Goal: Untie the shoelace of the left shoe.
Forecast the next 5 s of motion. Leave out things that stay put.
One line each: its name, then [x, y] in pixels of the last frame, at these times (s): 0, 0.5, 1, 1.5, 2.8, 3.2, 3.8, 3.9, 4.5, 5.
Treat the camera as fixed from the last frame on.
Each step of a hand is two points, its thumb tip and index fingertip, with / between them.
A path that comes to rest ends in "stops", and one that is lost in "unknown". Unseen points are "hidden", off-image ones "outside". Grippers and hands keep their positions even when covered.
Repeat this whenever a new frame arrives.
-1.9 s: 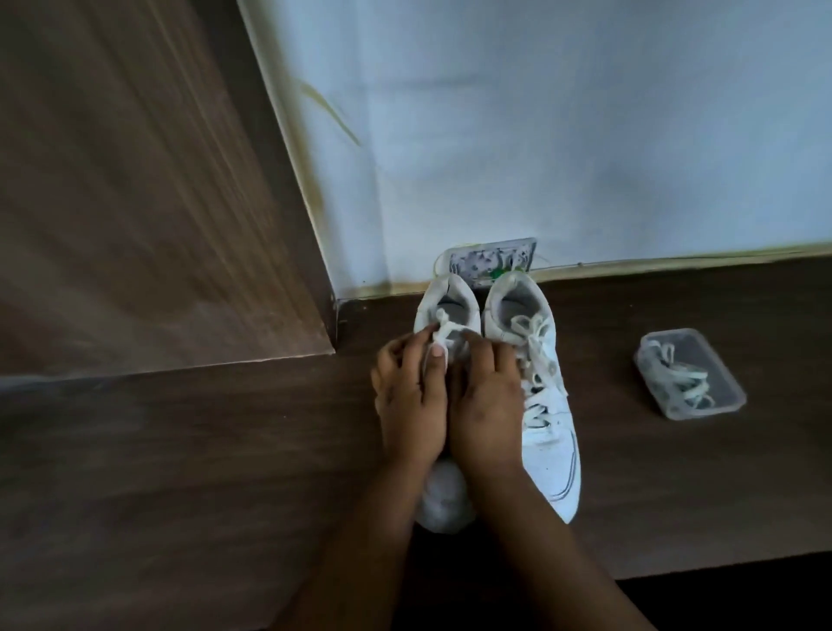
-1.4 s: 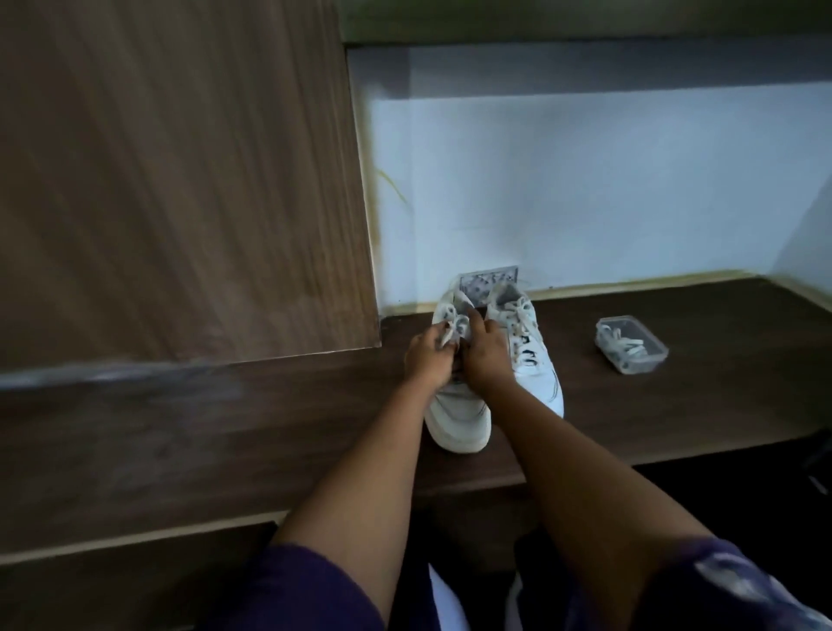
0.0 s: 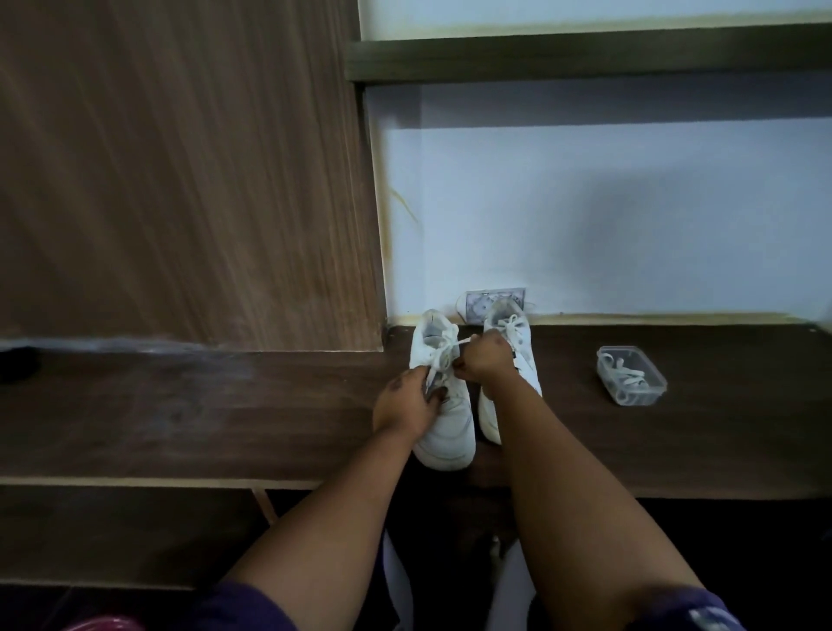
left hand: [441, 387]/[433, 372] [428, 369]/[421, 377] [437, 343]/[439, 342] [426, 349]/[439, 343] [434, 350]/[437, 339] [435, 347]/[435, 346] [429, 357]/[438, 343] [430, 356]/[438, 344] [429, 350]/[436, 347] [429, 354]/[430, 351]
right hand: [455, 343]/[460, 358] [471, 337]/[473, 351] [445, 335]/[449, 341] [485, 324]/[482, 323] [474, 344]/[475, 363] [467, 348]/[474, 342] [451, 353]/[452, 348] [457, 347]/[456, 346] [466, 366]/[460, 367] [520, 326]/[513, 317]

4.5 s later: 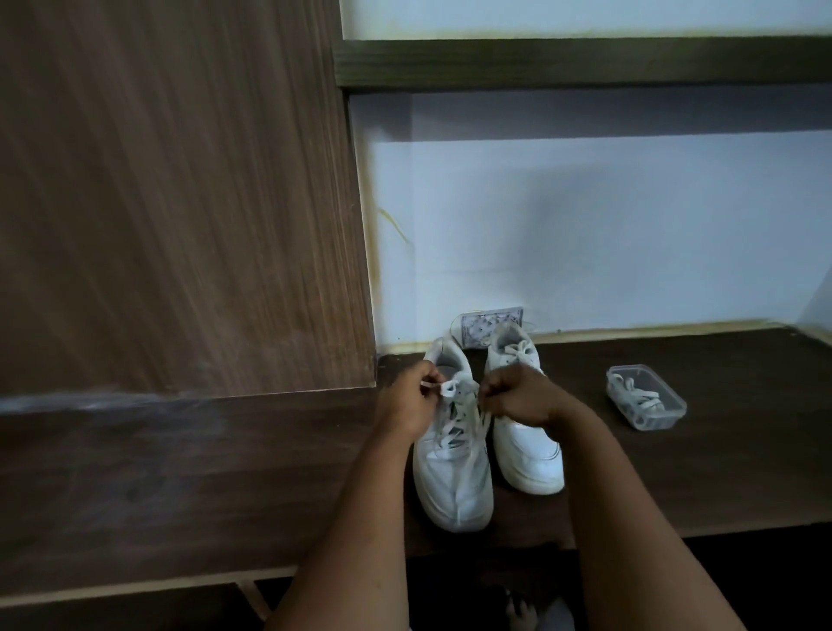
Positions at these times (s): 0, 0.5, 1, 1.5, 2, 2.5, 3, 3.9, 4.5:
white shoelace: [456, 406] [465, 395] [460, 433] [438, 367] [458, 403] [455, 431] [457, 430] [453, 421] [452, 400]
left hand: [437, 388]/[446, 385] [437, 392]/[439, 390] [444, 376]/[447, 367] [372, 312]/[365, 290] [402, 384]/[391, 392] [413, 370]/[396, 381] [455, 356]/[424, 384] [429, 378]/[422, 399] [432, 377]/[429, 398]
right hand: [485, 407]/[479, 409] [538, 357]/[528, 346] [469, 420]/[460, 412] [468, 380]/[466, 386] [560, 293]/[558, 298] [468, 379]/[460, 360] [455, 371]/[451, 375] [449, 381]/[444, 383] [479, 347]/[466, 352]

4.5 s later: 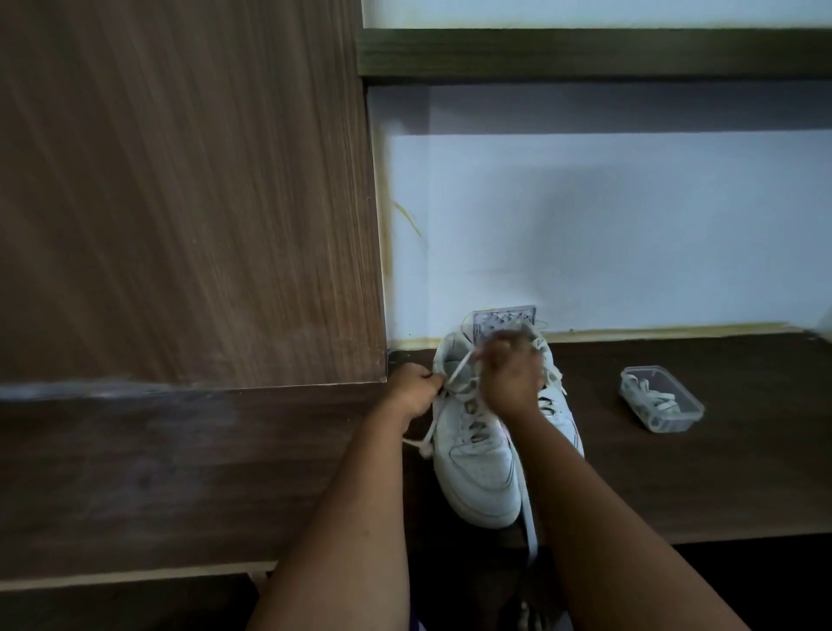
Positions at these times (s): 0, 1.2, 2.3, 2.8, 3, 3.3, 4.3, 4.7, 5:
white shoelace: [465, 397] [473, 404] [477, 416] [474, 414] [476, 420] [476, 406] [448, 437] [464, 418] [446, 371]
left hand: [444, 374]/[441, 394] [473, 352]/[482, 341] [467, 374]/[479, 377] [460, 353]/[457, 353] [476, 377]/[477, 372] [376, 330]/[383, 335] [467, 424]/[465, 446] [466, 421]/[456, 414] [408, 307]/[422, 315]
right hand: [493, 344]/[480, 349] [449, 331]/[439, 337] [493, 369]/[491, 359] [490, 368]/[483, 369] [488, 369]/[482, 379] [489, 367]/[484, 377] [485, 373]/[469, 360] [476, 392]/[472, 385] [473, 389]/[474, 384]

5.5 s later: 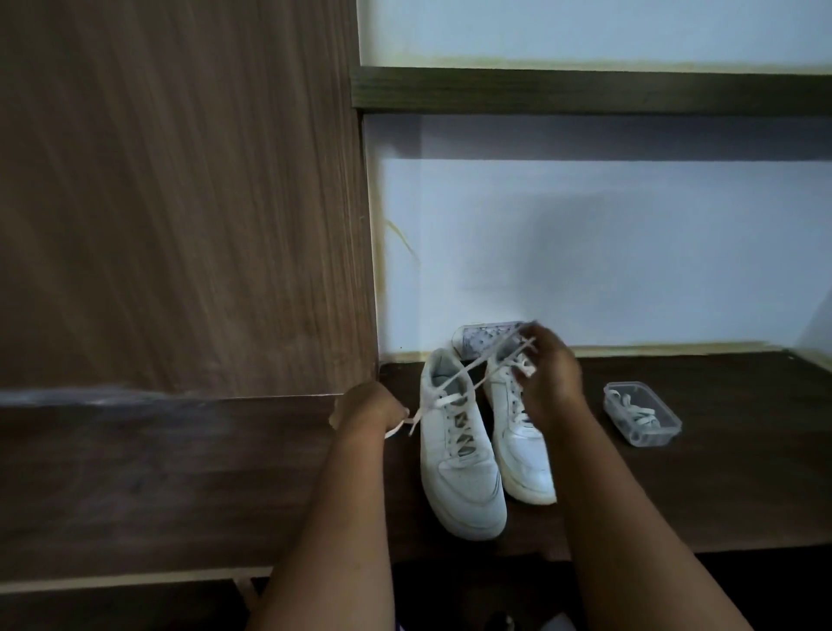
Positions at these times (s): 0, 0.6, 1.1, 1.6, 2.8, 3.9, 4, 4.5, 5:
white shoelace: [460, 394] [470, 421] [464, 399] [464, 423] [461, 428] [430, 420] [435, 435] [418, 416] [449, 431]
left hand: [411, 410]/[381, 402] [475, 427]/[458, 425] [442, 393]/[436, 422] [448, 407]/[450, 407] [455, 395]/[452, 417] [396, 377]/[400, 392] [404, 407]/[381, 415] [381, 322]/[376, 332] [431, 412]/[428, 386]
right hand: [526, 328]/[518, 331] [476, 374]/[491, 367] [503, 339]/[502, 311] [491, 377]/[487, 344] [467, 371]/[466, 377] [467, 370]/[463, 381] [467, 371]/[464, 381] [464, 367]/[459, 386] [480, 428]/[473, 400]

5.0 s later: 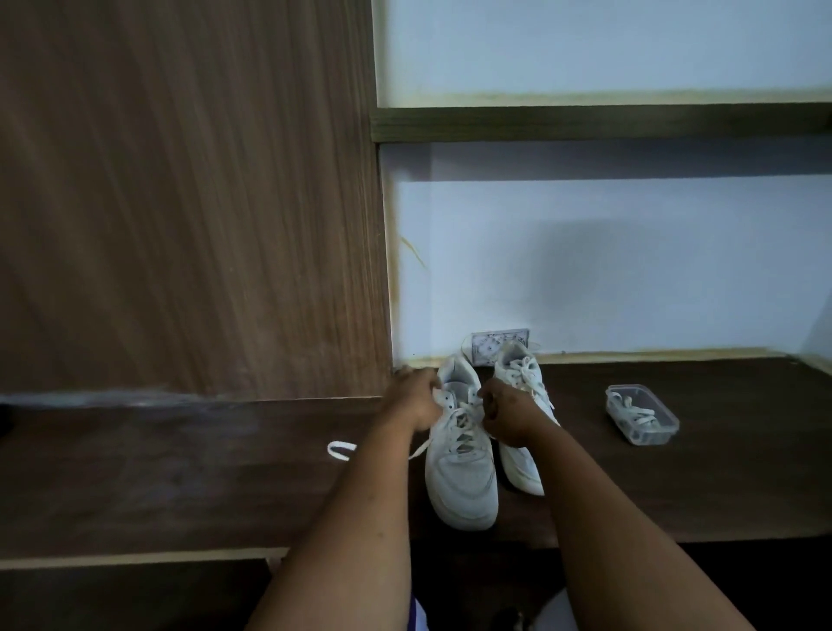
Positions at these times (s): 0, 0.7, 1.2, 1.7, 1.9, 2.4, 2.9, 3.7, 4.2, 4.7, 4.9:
white shoelace: [459, 427] [463, 422] [426, 407] [456, 434] [458, 437] [467, 430] [467, 437] [465, 438] [476, 446] stops
left hand: [442, 409]/[439, 386] [464, 356]/[470, 366] [397, 372]/[372, 354] [466, 385]/[471, 380] [467, 385]/[467, 377] [458, 395]/[459, 385] [450, 397]/[460, 387] [459, 394]/[450, 393] [457, 394]/[451, 393] [457, 394]/[449, 394] [465, 401]/[441, 405]
right hand: [487, 423]/[480, 398] [493, 438]/[502, 420] [479, 367]/[480, 373] [464, 399]/[480, 414] [471, 400]/[483, 412] [485, 394]/[491, 414] [500, 459]/[511, 459] [485, 401]/[498, 402] [530, 476]/[537, 475] [536, 463]/[538, 470] [523, 447]/[535, 449]

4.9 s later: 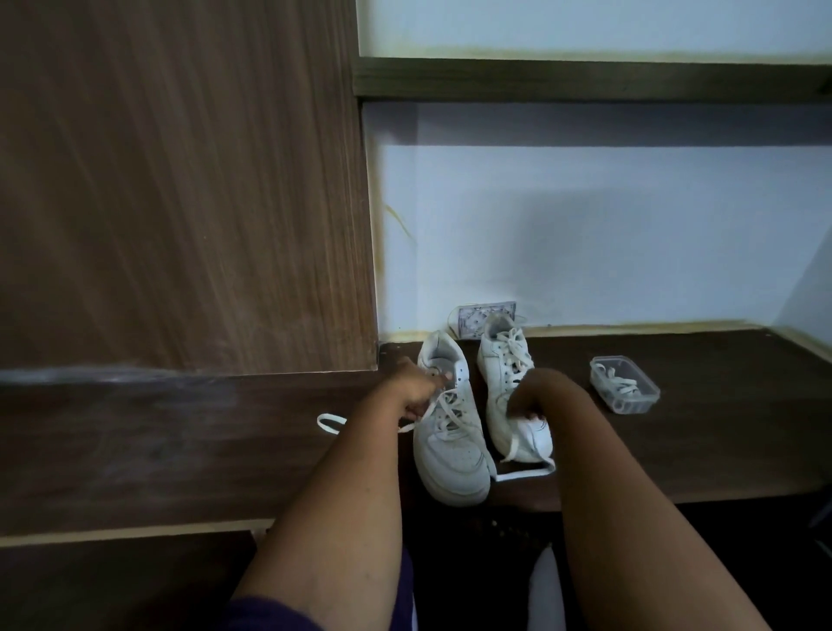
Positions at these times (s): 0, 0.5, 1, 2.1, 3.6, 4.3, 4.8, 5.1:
white shoelace: [462, 423] [456, 420] [476, 408] [449, 413] [449, 412] [451, 402] [457, 395] [438, 409]
left hand: [452, 374]/[427, 378] [440, 406]/[441, 418] [438, 390]/[440, 398] [440, 348]/[414, 354] [429, 367]/[429, 390] [429, 366]/[432, 387] [472, 354]/[469, 327] [333, 320]/[351, 314]
right hand: [508, 418]/[520, 420] [469, 401]/[482, 406] [561, 331]/[557, 325] [442, 392]/[440, 381] [447, 382]/[441, 379] [454, 360]/[452, 362] [460, 310]/[451, 321] [475, 345]/[476, 358]

